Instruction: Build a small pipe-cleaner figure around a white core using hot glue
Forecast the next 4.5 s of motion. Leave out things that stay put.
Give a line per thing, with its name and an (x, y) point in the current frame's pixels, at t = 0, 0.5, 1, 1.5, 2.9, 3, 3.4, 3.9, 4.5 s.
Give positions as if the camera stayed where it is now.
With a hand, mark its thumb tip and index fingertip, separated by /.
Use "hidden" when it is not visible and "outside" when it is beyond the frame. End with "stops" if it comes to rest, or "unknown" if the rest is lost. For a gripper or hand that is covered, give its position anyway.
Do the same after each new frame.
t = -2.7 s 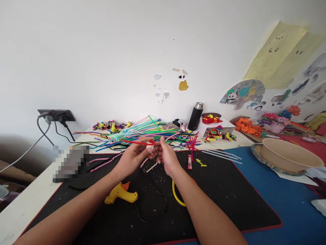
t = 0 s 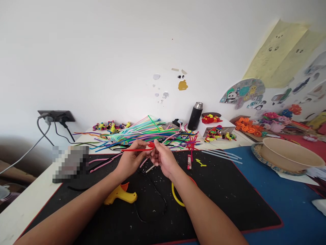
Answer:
red pipe cleaner: (142, 149) (142, 149) (142, 149) (142, 148) (143, 141) (143, 141) (143, 141) (142, 142) (144, 147)

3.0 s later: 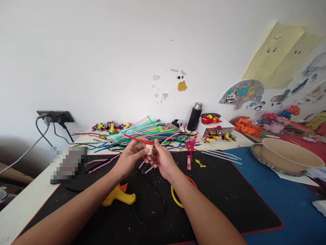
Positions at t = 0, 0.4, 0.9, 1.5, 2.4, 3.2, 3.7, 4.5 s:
red pipe cleaner: (142, 142) (142, 142) (141, 143) (143, 147) (143, 151) stops
left hand: (150, 149)/(149, 141) (151, 149)/(150, 142) (151, 149)/(150, 145) (147, 151)/(150, 147) (145, 151)/(149, 146) (148, 151)/(149, 148) stops
right hand: (155, 138)/(149, 153) (154, 139)/(150, 152) (154, 139)/(149, 153) (156, 138)/(152, 154) (152, 140)/(149, 150) stops

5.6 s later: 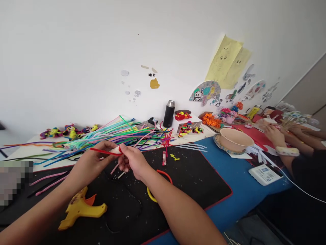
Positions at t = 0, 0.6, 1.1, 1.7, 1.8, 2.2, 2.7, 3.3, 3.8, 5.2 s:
small white cylindrical core: (116, 150) (109, 145) (111, 150) (113, 153) (109, 155) (111, 151) stops
red pipe cleaner: (110, 152) (118, 139) (119, 146) (120, 151) (118, 152) (119, 150) (119, 150) (119, 153) (119, 155) (120, 156)
left hand: (121, 151)/(118, 149) (109, 141)/(111, 144) (113, 143)/(114, 149) (115, 150)/(117, 154) (116, 154)/(117, 155) (117, 152)/(118, 146) (118, 152)/(120, 147) (116, 150)/(117, 144) (118, 150)/(117, 145) (115, 153)/(118, 148)
right hand: (122, 143)/(119, 154) (123, 142)/(124, 145) (118, 150)/(118, 150) (117, 151)/(121, 159) (116, 152)/(121, 159) (117, 151)/(121, 158) (117, 151)/(120, 158) (119, 145)/(123, 158) (118, 145)/(121, 157) (122, 143)/(123, 149)

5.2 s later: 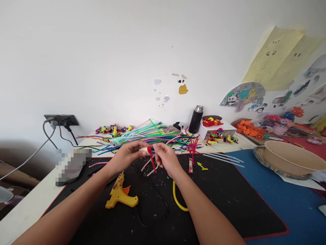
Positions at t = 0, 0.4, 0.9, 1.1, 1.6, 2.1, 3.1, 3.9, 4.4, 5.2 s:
small white cylindrical core: (144, 150) (144, 153) (144, 150) (144, 151) (145, 149) (145, 151) (141, 145) (140, 145) (143, 149) hidden
red pipe cleaner: (151, 156) (152, 162) (151, 157) (151, 158) (152, 157) (152, 161) (147, 147) (146, 147) (147, 150) (146, 157)
left hand: (148, 152)/(150, 148) (149, 154)/(151, 150) (149, 152)/(150, 146) (149, 152)/(149, 146) (148, 150)/(149, 146) (149, 151)/(153, 149) (145, 146)/(146, 142) (143, 145)/(142, 143) (144, 149)/(144, 151) (142, 154)/(146, 159)
right hand: (154, 144)/(153, 149) (148, 150)/(147, 150) (146, 151)/(147, 151) (148, 148)/(147, 151) (150, 147)/(149, 150) (149, 148)/(151, 152) (148, 152)/(147, 159) (146, 154)/(146, 162) (147, 154)/(148, 162) (144, 161)/(146, 169)

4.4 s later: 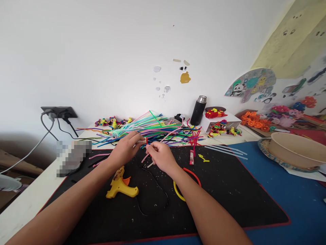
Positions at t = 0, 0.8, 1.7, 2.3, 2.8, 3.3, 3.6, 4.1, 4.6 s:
small white cylindrical core: (142, 141) hidden (139, 151) (139, 147) (145, 143) (146, 142) (146, 143) (146, 147) (146, 148)
red pipe cleaner: (147, 142) (146, 149) (144, 153) (145, 150) (150, 142) (149, 140) (148, 139) (148, 142) (148, 143)
left hand: (144, 141)/(144, 143) (142, 146)/(145, 151) (139, 153)/(141, 156) (142, 151)/(142, 148) (150, 143)/(146, 142) (149, 142)/(150, 136) (149, 141)/(150, 139) (151, 143)/(148, 142) (150, 142)/(146, 144)
right hand: (147, 146)/(147, 154) (144, 153)/(146, 161) (148, 149)/(151, 155) (148, 145)/(151, 152) (149, 141)/(152, 149) (151, 141)/(152, 148) (150, 142)/(152, 149) stops

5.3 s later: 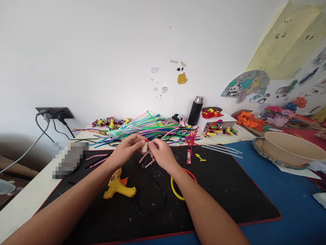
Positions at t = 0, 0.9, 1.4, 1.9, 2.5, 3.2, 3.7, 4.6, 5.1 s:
left hand: (147, 140)/(146, 142) (148, 144)/(148, 140) (148, 144)/(147, 139) (145, 145)/(147, 139) (144, 146)/(148, 145) (146, 144)/(147, 138) (148, 149)/(147, 146) (147, 146)/(144, 143) (144, 145)/(146, 143)
right hand: (149, 143)/(150, 150) (149, 143)/(149, 150) (149, 143)/(148, 149) (148, 144)/(148, 150) (146, 144)/(148, 151) (146, 144)/(148, 149) (146, 148)/(147, 149) (147, 144)/(145, 140) (144, 145)/(143, 141)

